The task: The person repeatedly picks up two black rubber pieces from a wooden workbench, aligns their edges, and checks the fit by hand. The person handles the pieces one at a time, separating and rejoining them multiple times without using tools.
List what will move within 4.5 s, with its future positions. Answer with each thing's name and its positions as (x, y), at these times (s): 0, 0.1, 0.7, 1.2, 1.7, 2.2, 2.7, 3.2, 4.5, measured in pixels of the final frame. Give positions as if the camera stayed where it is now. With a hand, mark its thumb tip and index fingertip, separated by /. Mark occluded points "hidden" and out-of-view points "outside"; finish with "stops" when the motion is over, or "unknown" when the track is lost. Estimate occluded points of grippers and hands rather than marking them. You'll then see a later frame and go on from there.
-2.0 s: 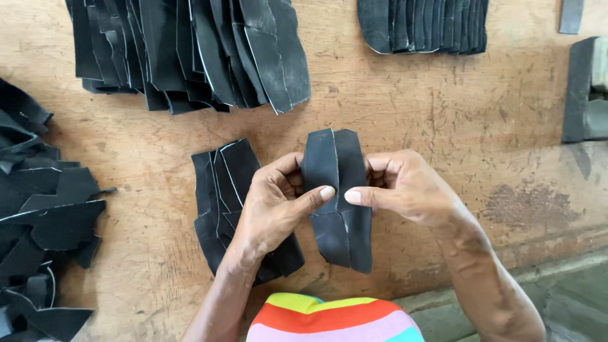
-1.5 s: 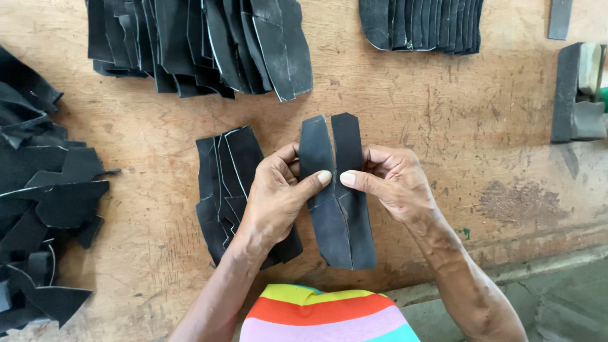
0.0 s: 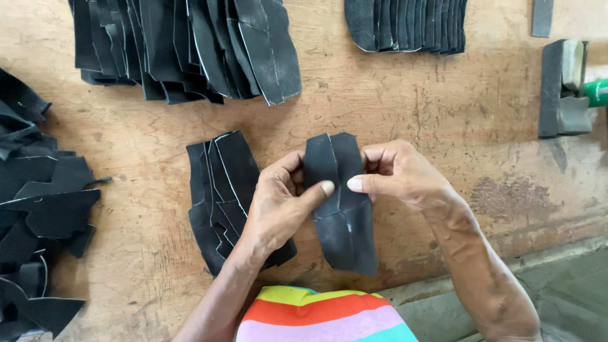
left hand: (333, 189)/(330, 158) (331, 183)/(330, 158) (327, 177)/(323, 157) (330, 180)/(325, 158) (329, 182)/(327, 161) (329, 179)/(325, 156) (329, 182)/(326, 161) (334, 189)/(335, 162) (332, 181)/(333, 157)
right hand: (352, 185)/(351, 181) (350, 187)/(345, 180) (343, 178)/(333, 164) (342, 181)/(337, 173) (347, 185)/(336, 170) (346, 180)/(336, 165) (344, 182)/(337, 170) (349, 181)/(342, 166) (344, 176)/(337, 163)

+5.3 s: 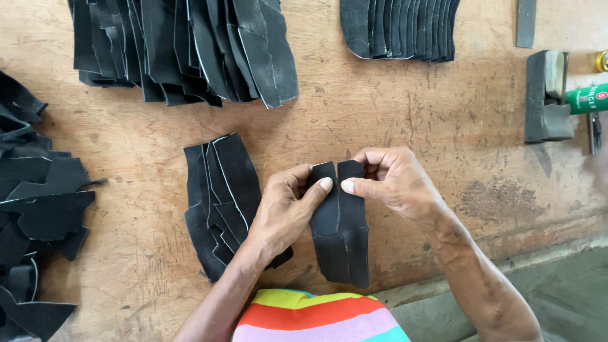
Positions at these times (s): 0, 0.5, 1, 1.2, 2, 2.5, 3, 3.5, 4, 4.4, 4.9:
left hand: (329, 182)/(336, 181) (332, 184)/(335, 186) (334, 183)/(336, 186) (334, 188)/(336, 188) (333, 184)/(340, 181) (336, 184)/(338, 177) (333, 182)/(337, 178) (335, 184)/(339, 180) (332, 182)/(335, 171) (328, 179)/(331, 169) (326, 192)/(326, 176)
right hand: (347, 186)/(346, 177) (345, 187)/(345, 179) (345, 188)/(346, 180) (351, 187)/(347, 178) (347, 178)/(345, 174) (349, 179)/(347, 175) (347, 177)/(344, 175) (349, 177)/(347, 183) (340, 174)/(342, 179) (348, 195)/(336, 184) (340, 190)/(354, 195)

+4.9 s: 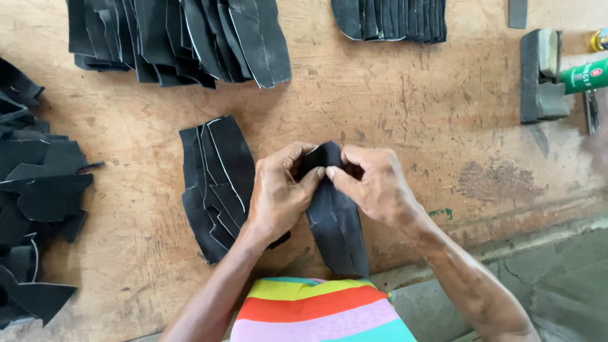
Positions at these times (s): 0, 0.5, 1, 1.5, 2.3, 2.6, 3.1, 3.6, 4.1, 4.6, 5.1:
black rubber piece with a center seam: (333, 210) (319, 154) (337, 184) (334, 177) (331, 171) (330, 172) (330, 173) (331, 181) stops
left hand: (322, 171)/(321, 156) (269, 123)/(274, 129) (334, 175)/(335, 159) (323, 173)/(327, 158) (319, 169)/(314, 146) (319, 171)/(314, 145) (319, 170)/(314, 145) (321, 171)/(324, 155) (317, 169)/(317, 156) (319, 168)/(318, 153) (317, 165)/(315, 149)
right hand: (336, 173)/(351, 178) (357, 186)/(358, 149) (358, 158)/(351, 135) (346, 180)/(338, 169) (337, 171)/(332, 160) (334, 171)/(329, 159) (334, 172)/(332, 164) (339, 176)/(332, 163) (338, 174)/(331, 157) (335, 171)/(333, 162) (338, 173)/(331, 164)

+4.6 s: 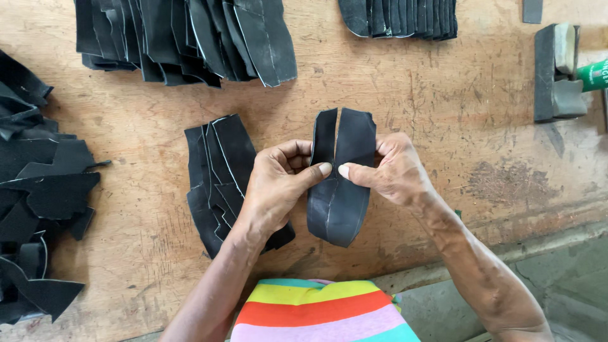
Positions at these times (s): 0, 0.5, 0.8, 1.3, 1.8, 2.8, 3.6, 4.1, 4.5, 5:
black rubber piece with a center seam: (340, 177) (341, 180) (341, 179) (341, 175) (342, 178) (345, 182) (346, 186) (346, 192) stops
right hand: (345, 171)/(343, 161) (348, 173)/(340, 164) (348, 170)/(338, 155) (350, 162)/(339, 149) (348, 166)/(342, 158) (351, 162)/(342, 151) (346, 166)/(342, 159) (351, 170)/(340, 156) (352, 169)/(342, 156) (356, 175)/(345, 157)

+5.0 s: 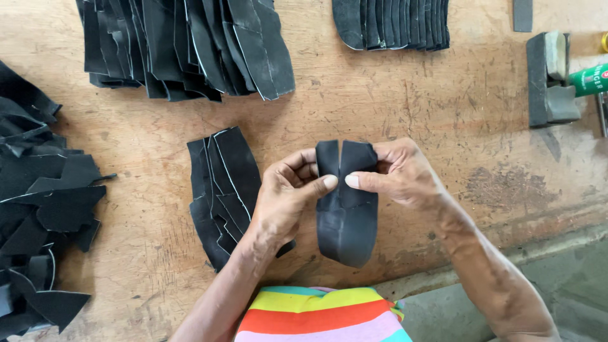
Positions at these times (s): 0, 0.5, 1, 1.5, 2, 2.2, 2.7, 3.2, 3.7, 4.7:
left hand: (335, 180)/(334, 156) (329, 173)/(328, 148) (331, 174)/(329, 149) (329, 174)/(327, 147) (331, 175)/(330, 153) (330, 175)/(327, 153) (331, 178)/(327, 152) (328, 174)/(324, 149) (323, 171)/(318, 146) (323, 168)/(318, 145)
right hand: (355, 183)/(344, 166) (346, 176)/(338, 160) (346, 176)/(337, 162) (349, 180)/(337, 166) (348, 175)/(338, 161) (350, 176)/(338, 162) (346, 178)/(337, 164) (344, 176)/(342, 170) stops

